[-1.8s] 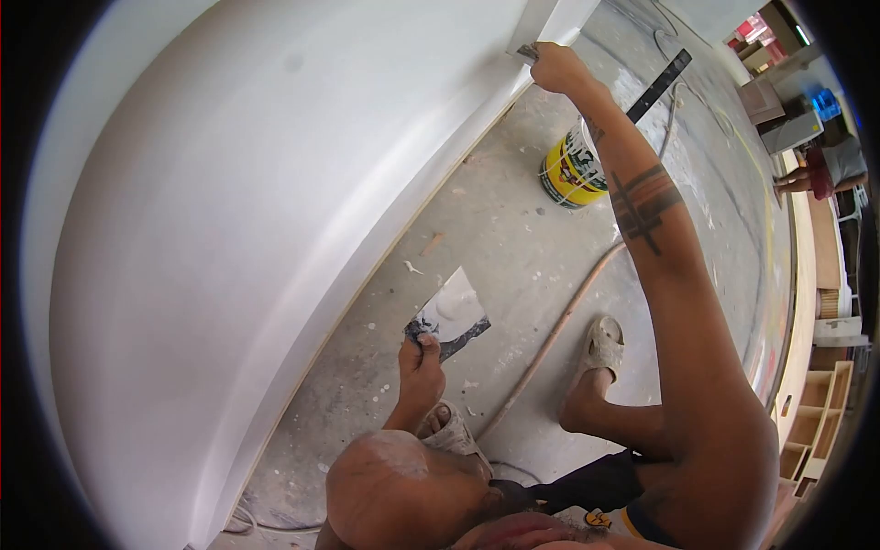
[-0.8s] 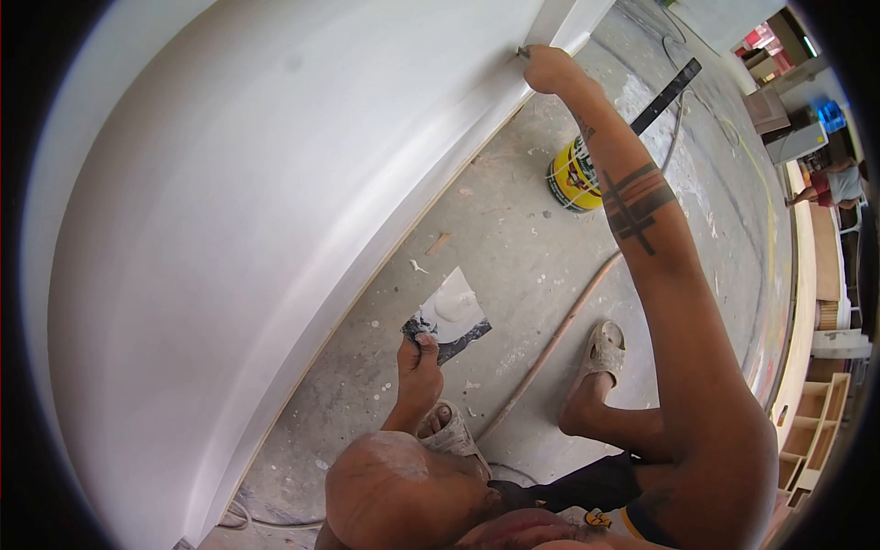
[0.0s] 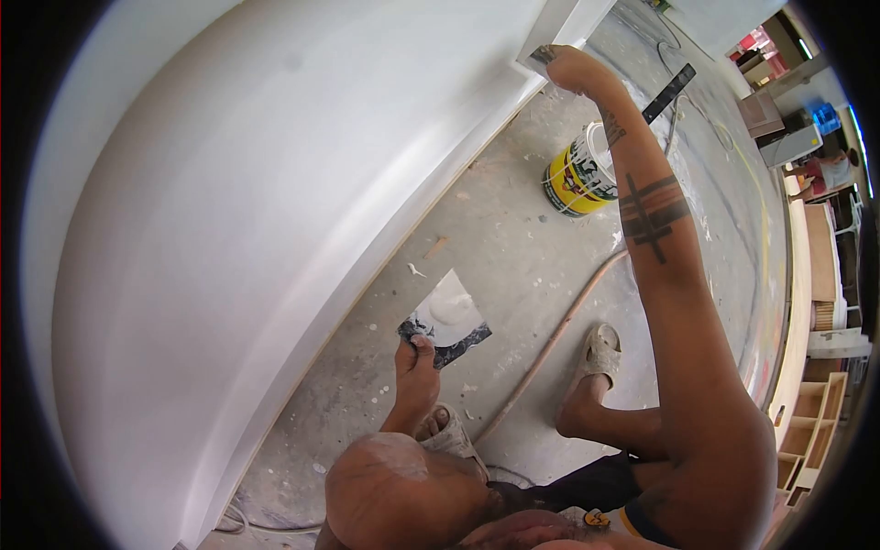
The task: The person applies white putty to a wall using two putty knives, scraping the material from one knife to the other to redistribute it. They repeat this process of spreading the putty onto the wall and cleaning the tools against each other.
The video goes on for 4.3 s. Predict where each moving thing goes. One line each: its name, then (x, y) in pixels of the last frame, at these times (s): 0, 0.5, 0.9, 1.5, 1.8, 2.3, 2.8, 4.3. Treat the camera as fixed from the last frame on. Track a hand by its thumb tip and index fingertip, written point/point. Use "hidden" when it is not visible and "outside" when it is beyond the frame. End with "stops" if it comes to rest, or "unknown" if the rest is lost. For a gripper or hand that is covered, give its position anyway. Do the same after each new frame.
wide black-edged putty knife: (447, 318) (444, 317) (449, 318) (453, 319) (461, 319) (441, 350) (428, 304) (448, 321)
smaller smeared steel putty knife: (538, 58) (531, 57) (523, 58) (488, 75) (458, 102) (465, 313) (528, 243) (546, 54)
left hand: (419, 333)/(435, 317) (417, 336)/(432, 315) (420, 333)/(436, 314) (426, 335)/(435, 313) (428, 329)/(443, 310) (435, 324)/(445, 303) (393, 310)/(410, 298) (434, 341)/(441, 315)
right hand: (551, 70)/(554, 74) (543, 66)/(539, 48) (526, 71)/(524, 68) (506, 91)/(506, 90) (469, 131)/(467, 112) (499, 347)/(451, 349) (530, 275)/(507, 245) (560, 85)/(537, 66)

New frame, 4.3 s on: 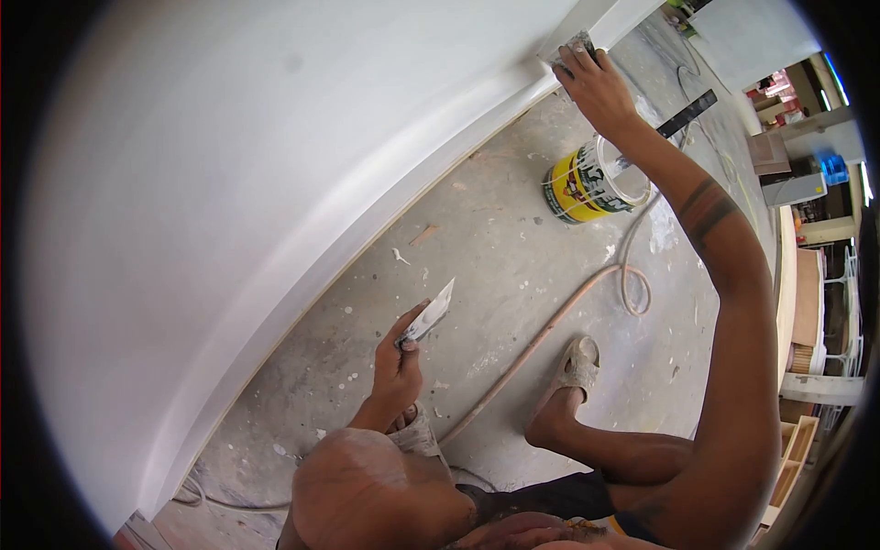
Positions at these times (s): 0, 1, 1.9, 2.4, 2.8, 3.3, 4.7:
wide black-edged putty knife: (429, 315) (423, 319) (416, 317) (420, 315) (420, 317) (447, 321) (428, 273)
smaller smeared steel putty knife: (571, 54) (588, 62) (563, 45) (560, 45) (609, 107) (498, 290) (489, 287)
left hand: (411, 334)/(423, 307) (405, 335)/(416, 310) (398, 335)/(406, 311) (402, 333)/(412, 312) (393, 332)/(408, 319) (429, 298)/(454, 283) (407, 279)/(410, 258)
right hand: (580, 87)/(560, 64) (590, 100)/(580, 80) (565, 73)/(552, 57) (568, 79)/(553, 61) (611, 123)/(598, 105) (515, 327)/(479, 305) (489, 289)/(486, 284)

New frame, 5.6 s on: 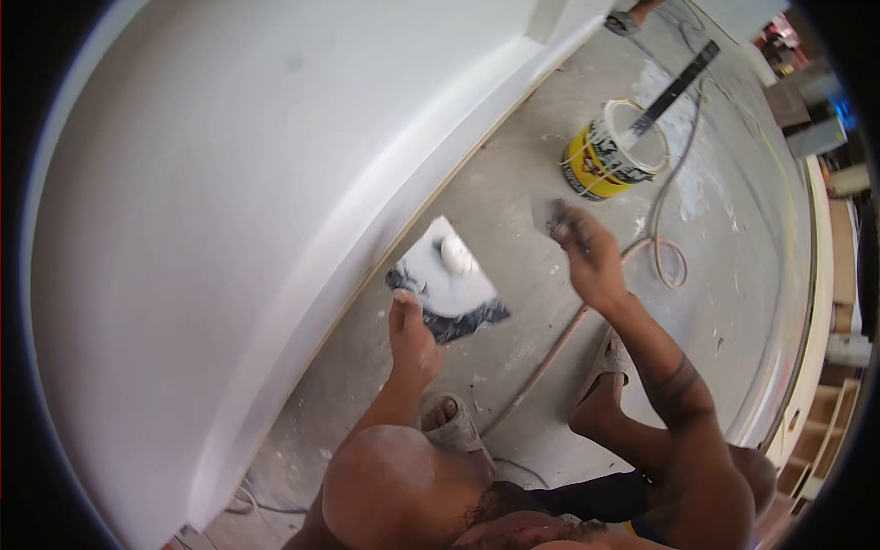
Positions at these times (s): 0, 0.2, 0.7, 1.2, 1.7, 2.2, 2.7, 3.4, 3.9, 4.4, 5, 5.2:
wide black-edged putty knife: (447, 282) (438, 259) (453, 261) (474, 314) (471, 314) (471, 317) (461, 320) (462, 319) (463, 324) (462, 317) stops
smaller smeared steel putty knife: (554, 220) (539, 231) (515, 246) outside outside outside outside outside hidden hidden (542, 45) (532, 89)
left hand: (399, 290)/(424, 273) (418, 291)/(429, 269) (443, 290)/(455, 256) (465, 329)/(467, 304) (462, 330)/(463, 306) (457, 333)/(466, 318) (448, 337)/(457, 324) (448, 335)/(460, 324) (449, 341)/(461, 330) (450, 334)/(460, 327) (446, 325)/(461, 311) (433, 295)/(462, 284)
right hand: (556, 250)/(538, 220) (557, 232)/(540, 201) (540, 247)/(531, 206) outside outside (568, 23)/outside outside outside outside outside (537, 70)/(538, 31) (542, 152)/(532, 93)

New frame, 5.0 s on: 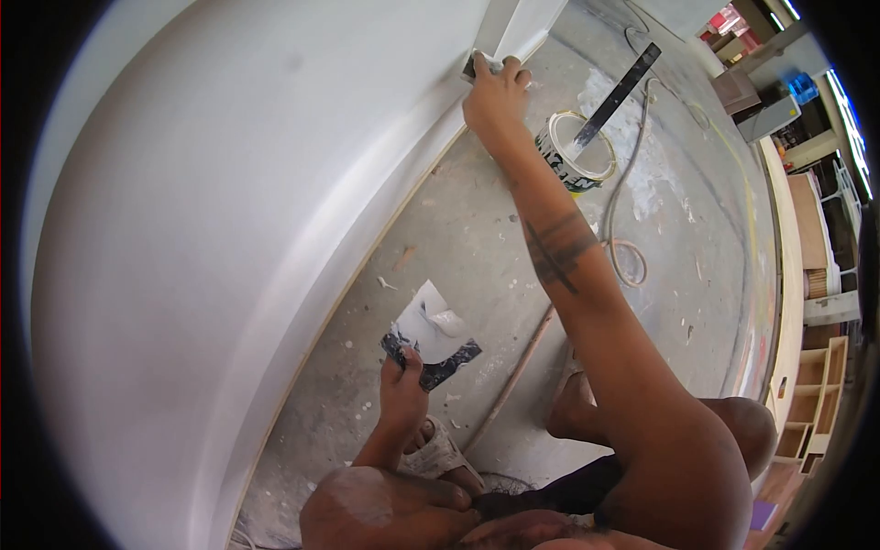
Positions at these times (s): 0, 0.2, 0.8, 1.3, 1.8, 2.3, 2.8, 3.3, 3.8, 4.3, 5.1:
wide black-edged putty knife: (430, 337) (430, 335) (437, 346) (437, 360) (431, 363) (434, 362) (425, 357) (433, 359) (442, 367) (435, 360) (380, 360)
smaller smeared steel putty knife: (484, 69) (473, 115) (530, 145) (516, 106) (503, 73) (491, 45) (465, 338) (599, 59) outside (520, 162) (455, 277)
left hand: (413, 348)/(425, 333) (397, 321)/(423, 307) (410, 329)/(433, 312) (412, 343)/(433, 327) (407, 349)/(428, 333) (407, 346)/(428, 330) (411, 337)/(443, 314) (408, 342)/(432, 325) (416, 351)/(432, 330) (410, 348)/(427, 329) (366, 386)/(367, 359)
right hand: (480, 94)/(480, 54) (487, 174)/(472, 119) (552, 182)/(514, 145) outside outside (474, 64)/(483, 26) (490, 358)/(450, 383) (630, 85)/(588, 60) outside (540, 180)/(518, 162) (471, 273)/(455, 269)

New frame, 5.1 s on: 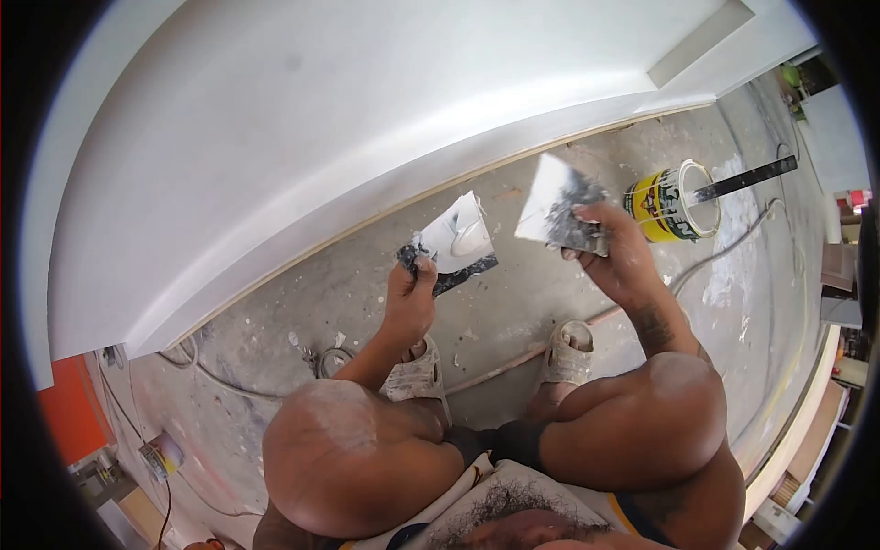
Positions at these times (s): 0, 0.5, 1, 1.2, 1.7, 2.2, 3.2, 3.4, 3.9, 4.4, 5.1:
wide black-edged putty knife: (451, 245) (479, 245) (467, 245) (486, 218) (489, 220) (528, 221) (521, 255) (529, 257) (502, 280) (494, 288) (520, 241)
smaller smeared steel putty knife: (564, 206) (530, 227) (578, 188) (601, 169) (610, 165) (643, 158) (647, 159) (653, 164) (685, 211) (736, 165) (591, 280)
left hand: (425, 258)/(439, 239) (452, 278)/(478, 242) (472, 265)/(479, 230) (475, 253)/(482, 235) (459, 258)/(472, 241) (488, 276)/(502, 260) (483, 254)/(507, 240) (489, 248)/(512, 232) (460, 263)/(499, 247) (458, 271)/(491, 259) (493, 212)/(526, 210)
right hand: (579, 210)/(567, 201) (547, 223)/(530, 223) (589, 215)/(590, 196) (620, 190)/(603, 166) (628, 178)/(605, 165) (625, 183)/(636, 165) (663, 184)/(641, 160) (667, 191)/(645, 167) (705, 237)/(681, 183) (730, 186)/(731, 167) (592, 274)/(584, 282)

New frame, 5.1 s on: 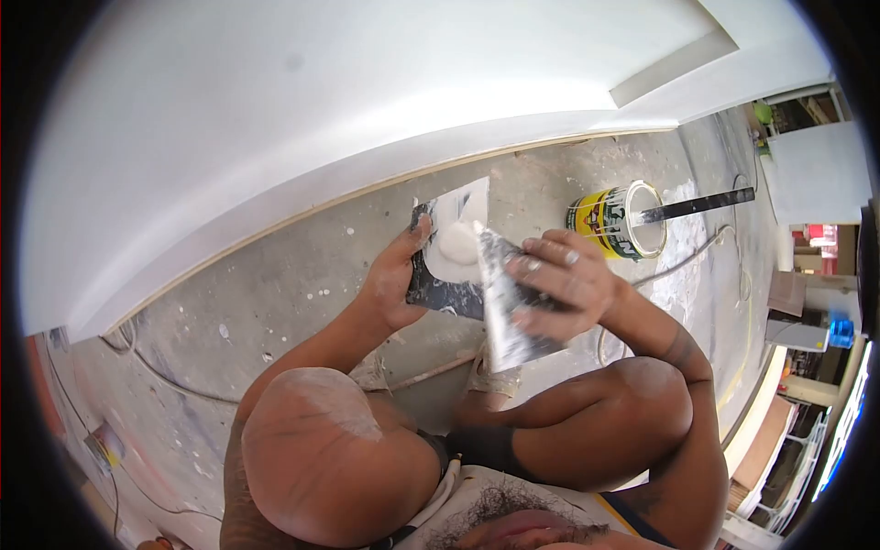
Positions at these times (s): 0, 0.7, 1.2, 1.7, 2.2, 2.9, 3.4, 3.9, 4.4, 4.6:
wide black-edged putty knife: (451, 250) (414, 219) (462, 224) (442, 240) (424, 235) (429, 236) (428, 238) (457, 268) (430, 263) (429, 271)
smaller smeared steel putty knife: (518, 298) (543, 206) (529, 219) (642, 111) (631, 98) (629, 89) (632, 93) (586, 175) (567, 201) (649, 112)
left hand: (425, 217)/(461, 218) (369, 223)/(387, 207) (435, 251)/(471, 217) (424, 259)/(440, 227) (408, 258)/(420, 228) (413, 254)/(423, 227) (411, 251)/(422, 227) (430, 241)/(457, 238) (402, 233)/(439, 228) (401, 239)/(434, 233)
right hand: (521, 291)/(509, 300) (545, 218)/(538, 196) (556, 214)/(536, 209) (654, 129)/(639, 102) (629, 119)/(621, 99) (625, 113)/(620, 97) (627, 120)/(624, 106) (607, 216)/(586, 185) (601, 225)/(570, 198) (651, 135)/(643, 126)

